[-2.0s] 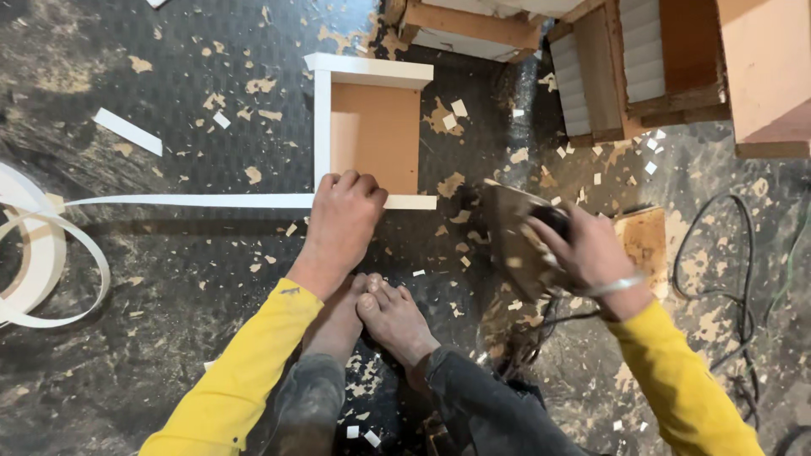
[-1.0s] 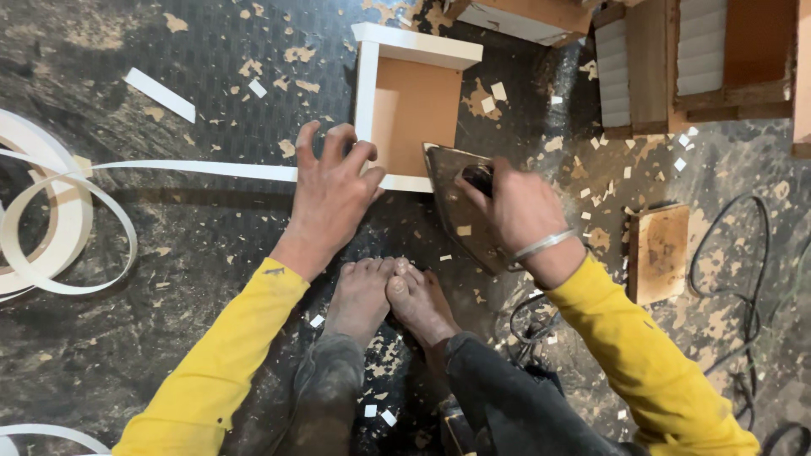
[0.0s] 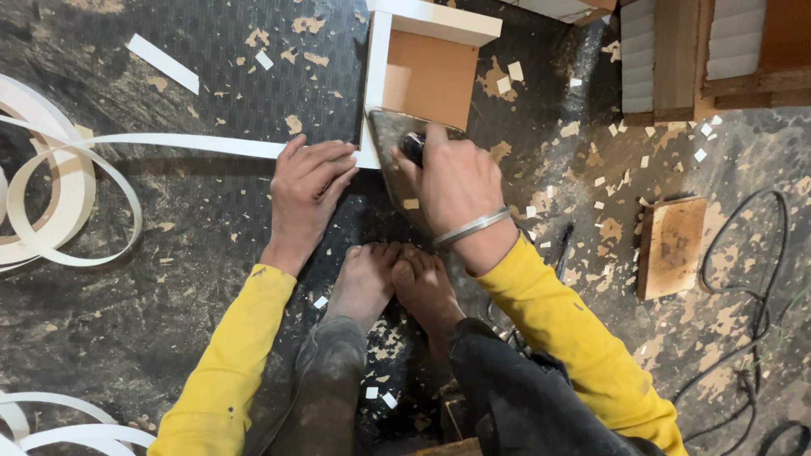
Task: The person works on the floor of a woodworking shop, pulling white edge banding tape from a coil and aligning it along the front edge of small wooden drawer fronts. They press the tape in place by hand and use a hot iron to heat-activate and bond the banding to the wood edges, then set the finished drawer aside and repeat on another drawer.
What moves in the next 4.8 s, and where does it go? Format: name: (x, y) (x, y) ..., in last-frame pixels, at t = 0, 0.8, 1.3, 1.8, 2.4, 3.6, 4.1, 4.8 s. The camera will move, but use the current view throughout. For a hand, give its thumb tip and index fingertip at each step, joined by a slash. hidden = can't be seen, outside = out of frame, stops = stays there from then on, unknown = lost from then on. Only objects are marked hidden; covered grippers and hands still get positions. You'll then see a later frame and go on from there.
clothes iron with black handle: (412, 158) (378, 148) (411, 155) (424, 164) (398, 148) (478, 189) (683, 238) (701, 252)
small wooden drawer with white edges: (424, 82) (424, 82) (424, 82) (424, 82) (424, 82) (424, 93) (429, 103) (428, 104)
coil of white edge banding tape: (63, 177) (65, 182) (70, 178) (71, 181) (73, 195) (114, 220) stops
left hand: (351, 172)/(348, 163) (345, 176)/(348, 161) (354, 161)/(346, 147) (356, 166)/(347, 155) (253, 187)/(252, 186) (388, 172)/(393, 149) (382, 182)/(383, 162) (387, 183)/(387, 161)
right hand: (396, 154)/(436, 140) (365, 140)/(404, 134) (398, 143)/(435, 138) (414, 144)/(454, 144) (363, 161)/(403, 148) (474, 168)/(494, 164) (712, 196)/(710, 205) (436, 200)/(441, 162)

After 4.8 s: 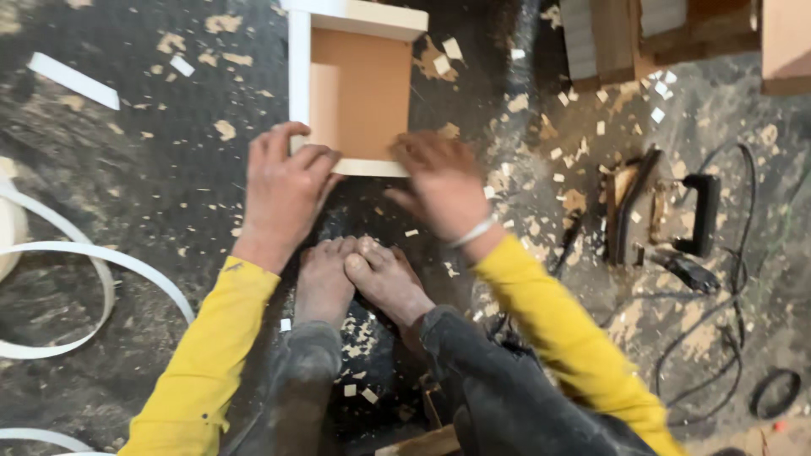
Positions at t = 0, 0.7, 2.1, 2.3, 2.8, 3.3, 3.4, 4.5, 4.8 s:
small wooden drawer with white edges: (355, 91) (348, 85) (350, 93) (349, 97) (351, 93) (355, 103) (359, 101) (362, 108) (362, 108)
left hand: (338, 177)/(334, 155) (362, 125)/(321, 71) (330, 106)/(312, 76) (334, 101)/(316, 83) (387, 111)/(366, 82) (351, 119)/(335, 87) (350, 119)/(336, 96) (271, 59)/(255, 37) (289, 26)/(292, 35)
right hand: (387, 190)/(387, 149) (364, 129)/(378, 98) (361, 104)/(387, 67) (389, 97)/(415, 70) (407, 82)/(425, 65) (452, 72)/(441, 58) (455, 81)/(445, 72) (500, 156)/(502, 157) (391, 88)/(389, 51)

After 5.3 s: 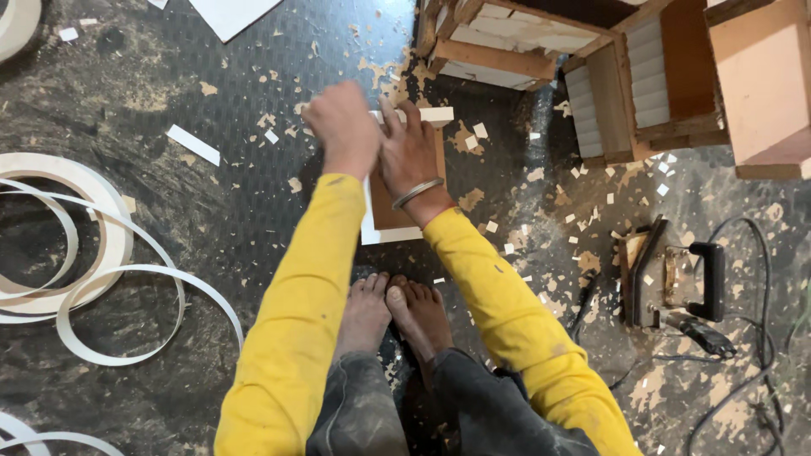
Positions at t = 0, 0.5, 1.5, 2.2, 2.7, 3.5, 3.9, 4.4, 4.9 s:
small wooden drawer with white edges: (405, 175) (399, 176) (377, 178) outside stops
small wooden drawer with raw edges: (764, 86) (764, 86) (764, 86) (764, 86) (764, 86) (445, 220) (396, 224) (384, 204) (378, 200)
left hand: (359, 105)/(349, 102) (319, 151)/(314, 134) (324, 225)/(297, 202) (316, 200)/(309, 178) (354, 228)/(360, 216) (343, 212)/(338, 191) (166, 161)/(172, 130) (341, 107)/(329, 79) (325, 155)/(329, 145)
right hand: (381, 146)/(371, 120) (386, 149)/(382, 107) (404, 259)/(430, 227) (396, 159)/(382, 153) (394, 301)/(392, 288) (493, 237)/(507, 209) (554, 164)/(552, 133) (466, 174)/(464, 145) (436, 231)/(440, 196)

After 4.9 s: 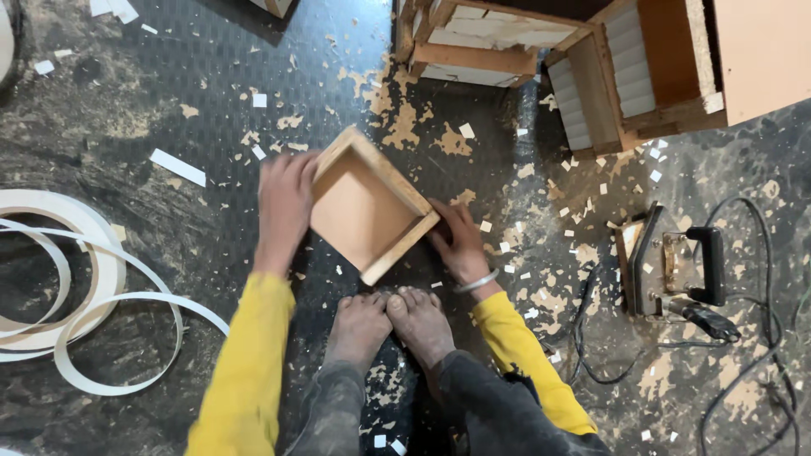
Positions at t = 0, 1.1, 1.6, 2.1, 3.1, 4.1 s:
coil of white edge banding tape: (70, 276) (70, 276) (70, 276) (70, 276) (70, 276) (15, 302)
left hand: (313, 166)/(317, 156) (271, 191)/(247, 158) (298, 191)/(297, 156) (302, 213)/(308, 187) (314, 203)/(307, 168) (229, 347)/(248, 331)
right hand: (431, 233)/(432, 198) (409, 297)/(407, 277) (426, 229)/(437, 198) (331, 237)/(350, 179) (411, 246)/(420, 219) (465, 228)/(478, 194)

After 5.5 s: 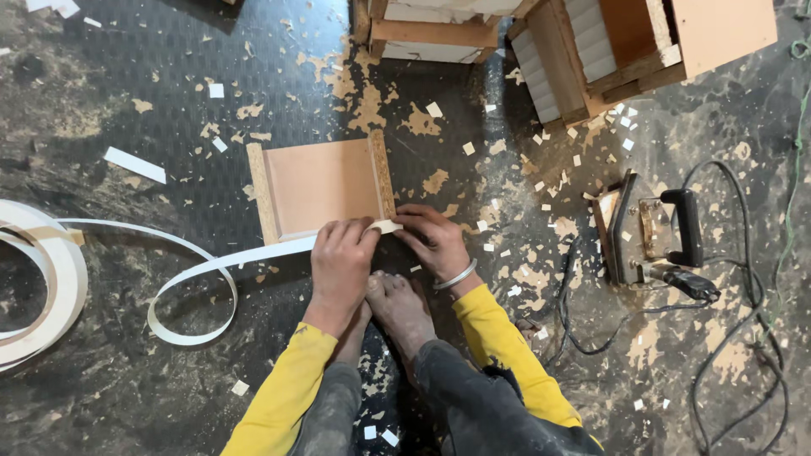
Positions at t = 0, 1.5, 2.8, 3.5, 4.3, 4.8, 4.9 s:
clothes iron with black handle: (650, 231) (651, 231) (424, 240) (397, 236) (338, 239) (311, 240) (309, 238)
coil of white edge banding tape: (57, 285) (59, 284) (22, 277) (19, 277) outside outside outside
left hand: (369, 245)/(374, 230) (359, 251)/(361, 236) (368, 248)/(371, 233) (309, 251)/(316, 243) (285, 260)/(290, 242) (293, 249)/(292, 240) (293, 252)/(293, 239)
right hand: (400, 233)/(399, 218) (667, 194)/(689, 203) (417, 226)/(446, 208) (386, 223)/(417, 205) (331, 224)/(363, 206) (299, 221)/(332, 203) (300, 220)/(334, 202)

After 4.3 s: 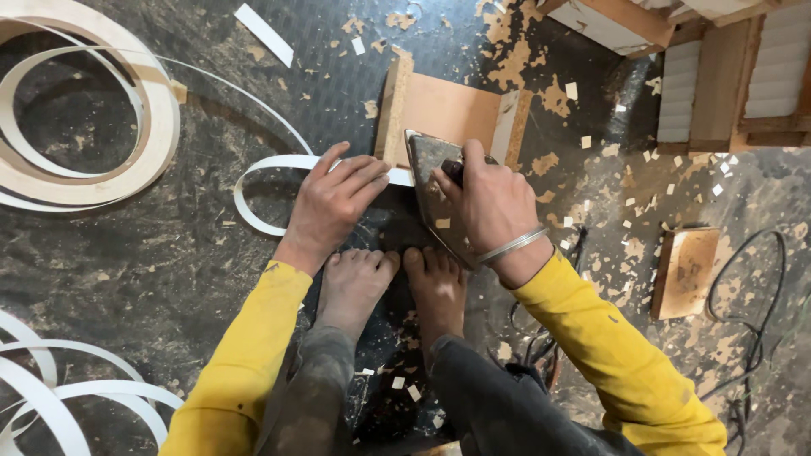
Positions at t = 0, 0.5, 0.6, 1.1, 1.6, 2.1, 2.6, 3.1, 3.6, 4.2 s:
clothes iron with black handle: (441, 190) (420, 181) (418, 179) (414, 180) (423, 177) (434, 179) (416, 178) (400, 169) (396, 167) (397, 159)
coil of white edge banding tape: (89, 111) (83, 117) (73, 112) (83, 117) (91, 113) (91, 112) (88, 117) (132, 122) (137, 123) (130, 121)
left hand: (370, 192)/(383, 176) (377, 184)/(380, 174) (373, 187)/(381, 173) (375, 183)/(377, 171) (371, 172)/(356, 158) (355, 173)/(350, 174) (288, 181)/(279, 183) (284, 190)/(273, 199) (279, 190)/(269, 199) (276, 188)/(264, 196)
right hand: (436, 172)/(474, 165) (411, 159)/(450, 151) (410, 158)/(450, 151) (407, 154)/(449, 149) (417, 155)/(457, 149) (428, 155)/(466, 152) (388, 172)/(421, 165) (353, 155)/(387, 143) (351, 151)/(382, 146) (337, 128)/(369, 127)

